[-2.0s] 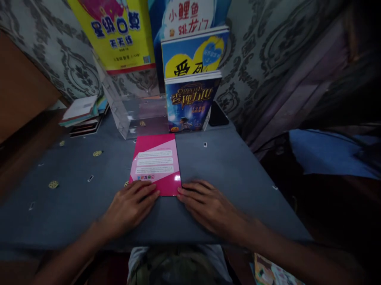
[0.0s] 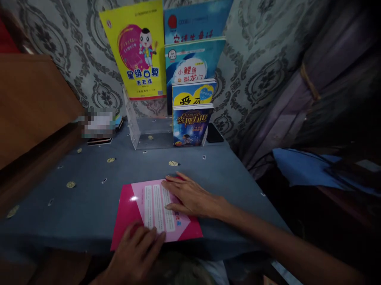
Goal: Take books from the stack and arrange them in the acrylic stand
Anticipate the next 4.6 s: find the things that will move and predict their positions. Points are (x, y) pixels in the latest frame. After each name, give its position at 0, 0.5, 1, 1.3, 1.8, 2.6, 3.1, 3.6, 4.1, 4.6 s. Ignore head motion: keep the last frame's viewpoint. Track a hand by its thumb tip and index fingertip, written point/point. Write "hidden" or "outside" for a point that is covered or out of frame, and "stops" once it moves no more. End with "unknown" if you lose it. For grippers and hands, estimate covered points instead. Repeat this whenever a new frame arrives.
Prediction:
pink picture puzzle book: (155, 211) (155, 211) (165, 174) (168, 162) (179, 181) (179, 185) (179, 185) (155, 185) (154, 180) (155, 178)
left hand: (157, 253)/(163, 236) (154, 235)/(159, 218) (144, 176)/(132, 186) (156, 151)/(154, 159) (156, 163)/(156, 165) (162, 163)/(165, 158) (163, 162)/(164, 156) (165, 160)/(165, 157) (185, 173)/(180, 174) (184, 171)/(180, 175)

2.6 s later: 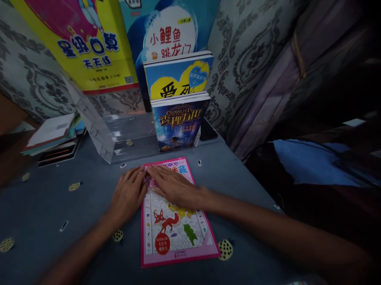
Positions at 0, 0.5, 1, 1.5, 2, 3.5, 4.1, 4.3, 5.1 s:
pink picture puzzle book: (173, 211) (173, 211) (139, 220) (135, 218) (136, 217) (148, 201) stops
left hand: (146, 182)/(149, 172) (147, 181)/(148, 170) (149, 178)/(149, 171) (178, 194)/(171, 194) (176, 192)/(172, 196) (153, 179)/(153, 170) (180, 243)/(174, 226) (177, 238)/(175, 226) (177, 245)/(176, 235)
right hand: (150, 188)/(144, 170) (181, 172)/(176, 161) (188, 178)/(178, 175) (189, 176)/(179, 174) (192, 173)/(181, 169) (163, 172)/(158, 167) (174, 200)/(163, 198) (188, 220)/(172, 216) (195, 247)/(176, 239)

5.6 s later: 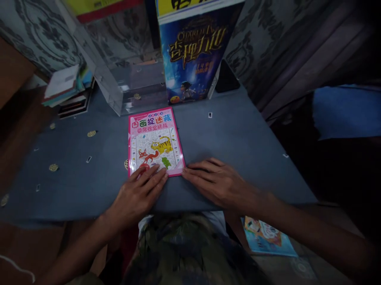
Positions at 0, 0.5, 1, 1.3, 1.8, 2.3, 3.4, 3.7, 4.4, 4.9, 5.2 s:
pink picture puzzle book: (155, 142) (155, 142) (155, 142) (155, 142) (150, 138) (146, 137) (134, 142) (108, 96) (154, 124) (138, 111) (117, 89)
left hand: (157, 188)/(168, 177) (137, 185)/(143, 179) (144, 147)/(141, 147) (143, 134)/(142, 129) (129, 124)/(127, 120) (131, 121)/(135, 126) (114, 114)/(121, 119) (86, 89)/(112, 109) (129, 130)/(133, 122) (123, 118)/(128, 117) (108, 105)/(112, 105)
right hand: (193, 181)/(182, 175) (190, 183)/(179, 177) (165, 134)/(162, 120) (163, 128)/(163, 113) (164, 130)/(163, 115) (164, 129)/(163, 115) (150, 120)/(151, 125) (153, 98)/(152, 104) (174, 135)/(176, 124) (173, 130)/(170, 122) (164, 109)/(161, 107)

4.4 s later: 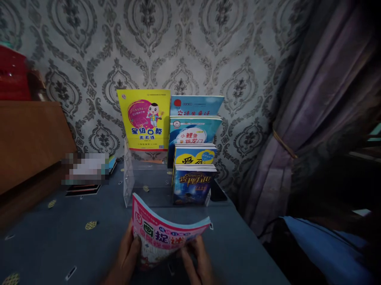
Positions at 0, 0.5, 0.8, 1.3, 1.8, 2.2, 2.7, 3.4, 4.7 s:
pink picture puzzle book: (164, 237) (157, 226) (152, 213) (135, 195) (131, 134) (135, 141) (139, 148) (142, 142) (144, 145)
left hand: (136, 234)/(138, 219) (139, 224)/(140, 218) (134, 212)/(132, 208) (124, 188)/(120, 170) (125, 138)/(120, 132) (127, 140)/(123, 134) unknown
right hand: (180, 254)/(181, 234) (181, 248)/(176, 233) (177, 227)/(172, 219) (175, 194)/(165, 178) (162, 140)/(160, 144) (158, 141)/(158, 143) (162, 141)/(164, 118) (160, 151)/(155, 128) (153, 160)/(148, 146)

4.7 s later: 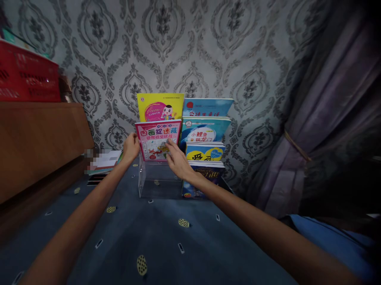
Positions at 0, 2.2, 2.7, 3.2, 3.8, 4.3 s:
left hand: (138, 138)/(140, 137) (137, 142)/(139, 141) (118, 167)/(111, 161) (113, 169)/(110, 167) (109, 172)/(112, 163) (109, 172)/(111, 165)
right hand: (167, 155)/(162, 143) (166, 179)/(159, 168) (171, 219)/(165, 206) (172, 219)/(167, 210) (172, 220)/(166, 213) (172, 220)/(165, 214)

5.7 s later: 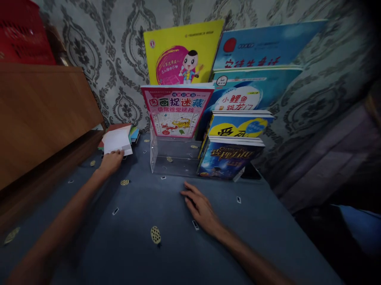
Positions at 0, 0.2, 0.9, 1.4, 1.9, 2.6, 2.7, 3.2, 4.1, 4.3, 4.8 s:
thin white booklet: (117, 142) (118, 153) (128, 176) (137, 201) (174, 218) (204, 219) stops
left hand: (118, 158)/(124, 152) (122, 167)/(126, 164) (126, 164)/(123, 160) (132, 181)/(127, 177) (157, 197)/(149, 194) (177, 205)/(183, 198) (177, 205)/(183, 199) (176, 206)/(181, 201) (177, 203)/(181, 197) (173, 201)/(179, 196) (167, 194)/(177, 185)
right hand: (186, 198)/(178, 193) (186, 199)/(178, 193) (185, 199)/(178, 193) (187, 199)/(179, 194) (187, 221)/(175, 213) (185, 215)/(178, 205) (184, 216)/(179, 205) (205, 224)/(204, 204) (215, 224)/(213, 205) (215, 224)/(213, 205) (177, 219)/(166, 213)

